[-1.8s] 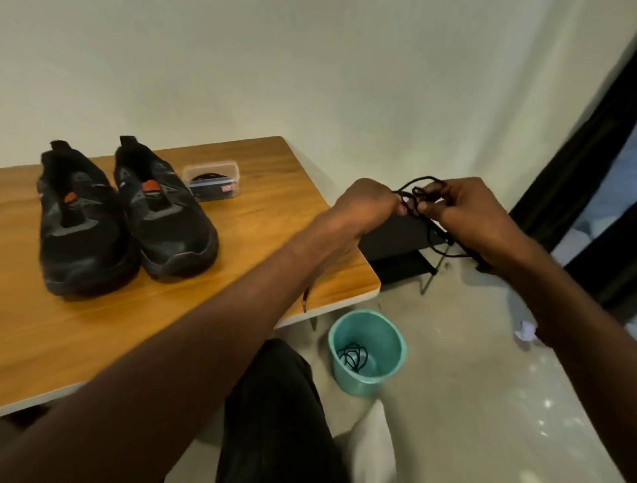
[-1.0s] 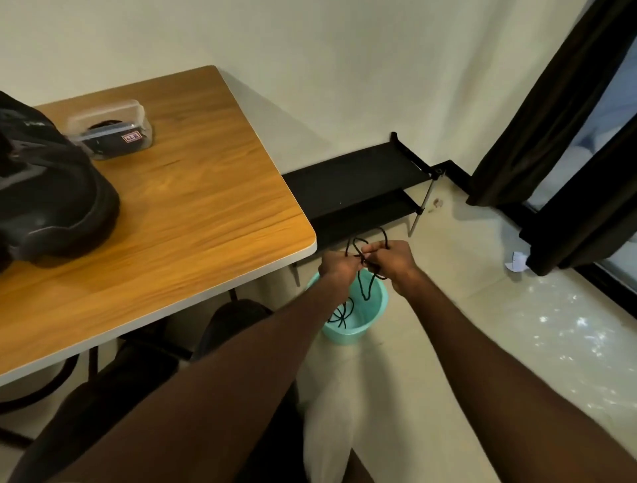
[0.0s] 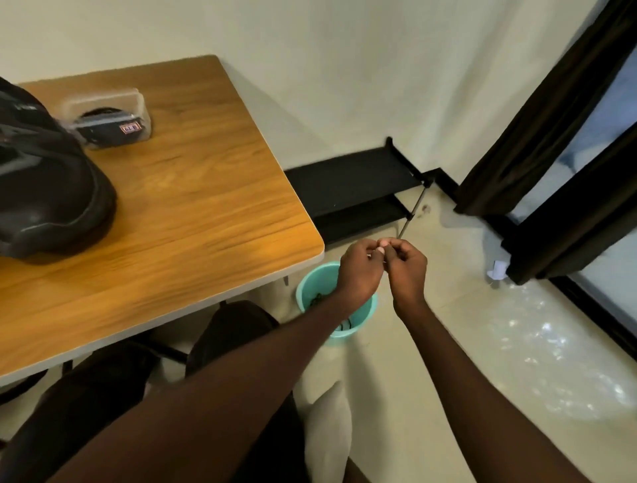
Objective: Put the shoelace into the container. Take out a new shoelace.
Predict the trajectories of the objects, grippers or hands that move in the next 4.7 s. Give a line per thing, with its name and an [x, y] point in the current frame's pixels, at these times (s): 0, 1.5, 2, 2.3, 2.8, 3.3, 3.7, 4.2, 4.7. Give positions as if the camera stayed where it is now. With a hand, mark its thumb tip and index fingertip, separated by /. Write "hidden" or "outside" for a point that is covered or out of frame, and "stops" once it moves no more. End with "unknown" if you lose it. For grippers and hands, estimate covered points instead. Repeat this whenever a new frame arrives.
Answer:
new black shoelace: hidden hidden hidden hidden hidden [117, 109] [69, 79] [38, 50] [63, 48]
black sneaker with orange tag: [45, 179] outside outside stops
small clear plastic box: [107, 119] [107, 119] [107, 119] [102, 95] [106, 94] [104, 100] [107, 104] [37, 78] [37, 78]
left hand: [379, 248]/[381, 245] outside [20, 79]/[24, 55] [103, 142]/[70, 95] [106, 104]/[96, 81] [101, 103]/[110, 102] [34, 69]/[64, 71] outside/[3, 34] outside/[6, 26]
right hand: [385, 248]/[379, 245] outside [84, 60]/[73, 46] [125, 94]/[115, 81] [135, 84]/[124, 78] [131, 88]/[121, 86] [150, 89]/[136, 87] [119, 44]/[109, 22] [99, 88]/[88, 54]

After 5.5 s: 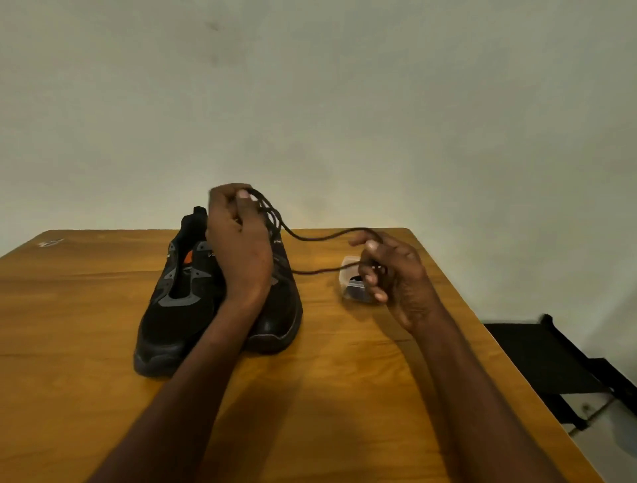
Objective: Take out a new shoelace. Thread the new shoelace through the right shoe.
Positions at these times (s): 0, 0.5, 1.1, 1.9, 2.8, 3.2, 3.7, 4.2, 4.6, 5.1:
new black shoelace: [294, 234] [313, 296] [318, 306] [337, 291] [308, 293] [302, 290] [359, 306] [308, 288] [312, 301] [318, 297]
black sneaker with orange tag: [277, 289] [277, 289] [277, 289] [277, 289] [277, 289] [277, 289] [277, 289] [266, 282] [268, 283] [276, 288]
left hand: [241, 194]/[248, 193] [290, 207]/[300, 212] [297, 217]/[306, 222] [263, 209]/[273, 203] [285, 238]/[280, 232] [251, 218]/[255, 211] [279, 253]/[284, 229] [277, 277]/[270, 269] [280, 276]/[272, 269] [291, 279]/[283, 273]
right hand: [367, 244]/[352, 244] [379, 232]/[374, 251] [358, 267]/[368, 251] [381, 249]/[389, 228] [316, 239]/[310, 232] [323, 250]/[339, 215] [290, 257]/[285, 242] [330, 261]/[325, 238] [308, 271]/[307, 268] [304, 269]/[302, 260]

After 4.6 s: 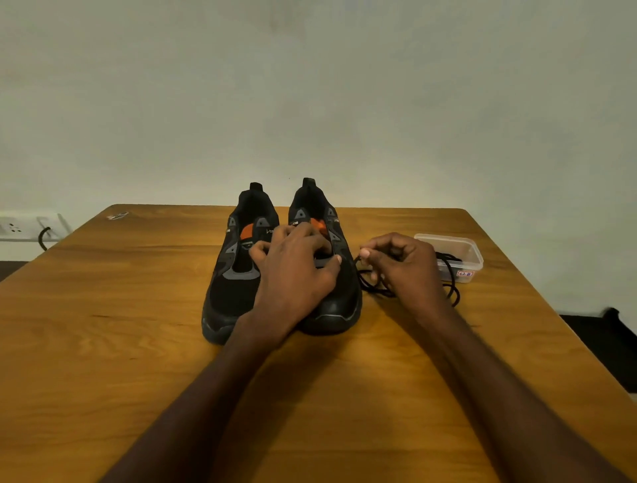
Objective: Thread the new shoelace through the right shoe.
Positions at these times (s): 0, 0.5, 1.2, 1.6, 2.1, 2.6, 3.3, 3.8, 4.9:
new black shoelace: [371, 281] [378, 276] [383, 287] [390, 291] [453, 275] [452, 278] [455, 285] [466, 291] [401, 280]
black sneaker with orange tag: [325, 261] [334, 266] [336, 265] [343, 268] [344, 267] [343, 268] [360, 274] stops
left hand: [340, 254]/[331, 247] [352, 258]/[343, 251] [352, 260]/[345, 256] [355, 261]/[351, 255] [346, 259]/[350, 258] [346, 252]/[341, 250] [331, 265]/[353, 233] [331, 264]/[351, 245] [336, 269]/[353, 245]
right hand: [368, 250]/[367, 246] [364, 247]/[362, 238] [364, 255]/[360, 250] [366, 257]/[361, 251] [364, 257]/[357, 246] [353, 272]/[341, 244] [377, 233]/[364, 235] [364, 249]/[355, 237] [370, 251]/[363, 231]

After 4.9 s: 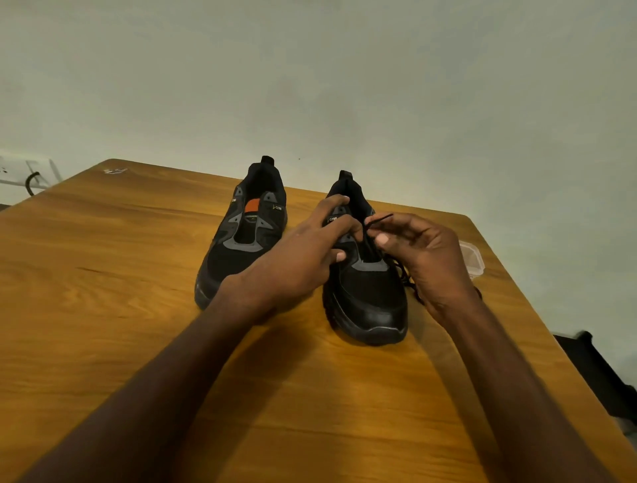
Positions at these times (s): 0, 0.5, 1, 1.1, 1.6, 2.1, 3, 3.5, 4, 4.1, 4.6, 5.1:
new black shoelace: [406, 274] [469, 290] [472, 291] [408, 280] [414, 289] [467, 290] [460, 288] [462, 287] [459, 287] [460, 287] [467, 275] [468, 281]
black sneaker with orange tag: [362, 264] [361, 264] [364, 264] [363, 264] [362, 264] [361, 264] [361, 265] [361, 264] [361, 263] [362, 264] [355, 258] [352, 255]
left hand: [341, 254]/[363, 234] [344, 253]/[360, 226] [342, 253]/[364, 229] [344, 252]/[364, 229] [342, 253]/[366, 234] [341, 251]/[358, 230] [342, 251]/[358, 235] [343, 251]/[359, 232] [346, 253]/[353, 239] [349, 254]/[350, 249] [343, 208]/[342, 189] [328, 176]/[327, 176]
right hand: [380, 241]/[375, 221] [366, 248]/[362, 221] [385, 230]/[381, 219] [389, 226]/[380, 218] [384, 241]/[378, 233] [367, 248]/[364, 244] [361, 247]/[356, 244] [362, 247]/[362, 241] [361, 242]/[359, 245] [360, 241]/[362, 232] [353, 269]/[370, 222] [348, 265]/[370, 228]

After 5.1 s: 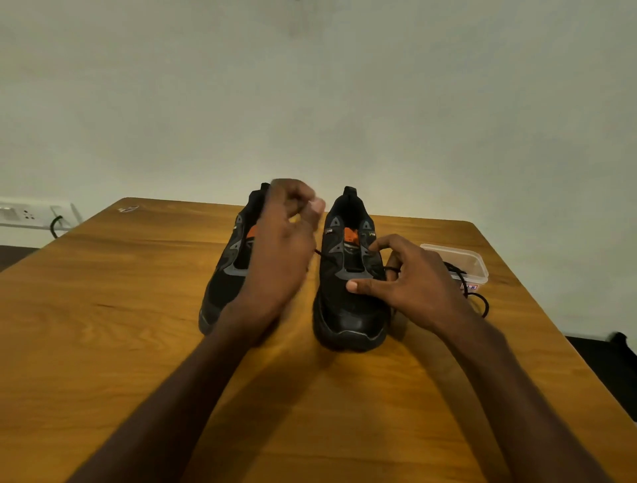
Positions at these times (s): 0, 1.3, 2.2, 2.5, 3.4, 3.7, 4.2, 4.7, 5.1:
new black shoelace: [466, 293] [395, 275] [392, 274] [305, 310] [305, 265] [310, 268] [315, 267] [298, 309] [303, 281]
left hand: [319, 200]/[317, 200] [346, 240]/[331, 222] [353, 264]/[332, 265] [336, 239]/[334, 246] [334, 212]/[295, 141] [355, 271]/[350, 234] [334, 244]/[342, 246] [313, 244]/[318, 262] [311, 212]/[290, 236]
right hand: [347, 284]/[368, 245] [351, 280]/[369, 246] [349, 279]/[371, 251] [350, 281]/[373, 255] [380, 244]/[384, 194] [370, 263]/[372, 266] [406, 234]/[404, 237] [392, 236]/[393, 277] [395, 240]/[411, 224]

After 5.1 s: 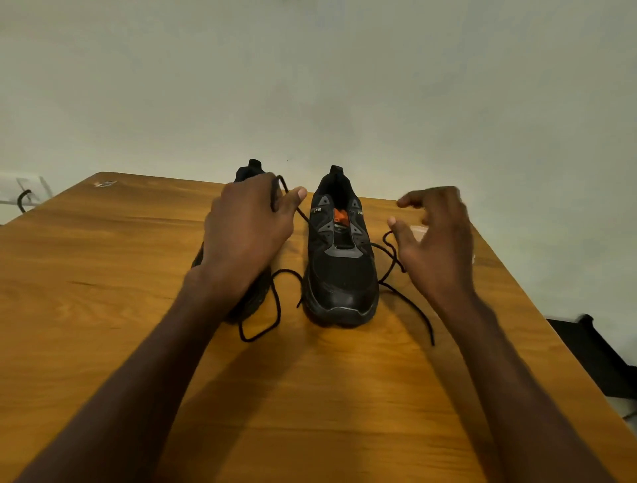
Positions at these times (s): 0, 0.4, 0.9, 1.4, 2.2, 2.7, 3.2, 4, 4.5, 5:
new black shoelace: [294, 259] [279, 281] [325, 207] [301, 249] [381, 263] [377, 222] [378, 213] [293, 305] [290, 336] [304, 342]
left hand: [302, 187]/[281, 212] [322, 196]/[307, 221] [324, 177]/[294, 98] [298, 176]/[290, 190] [321, 209]/[298, 234] [385, 248]/[360, 205] [319, 184]/[316, 181] [341, 209]/[335, 194] [335, 213]/[324, 207] [318, 251]/[343, 213]
right hand: [387, 220]/[403, 203] [370, 226]/[369, 254] [389, 196]/[381, 163] [399, 191]/[384, 203] [348, 230]/[336, 225] [424, 182]/[377, 166] [443, 198]/[403, 219] [356, 225]/[355, 196] [344, 235]/[340, 203] [351, 237]/[348, 225]

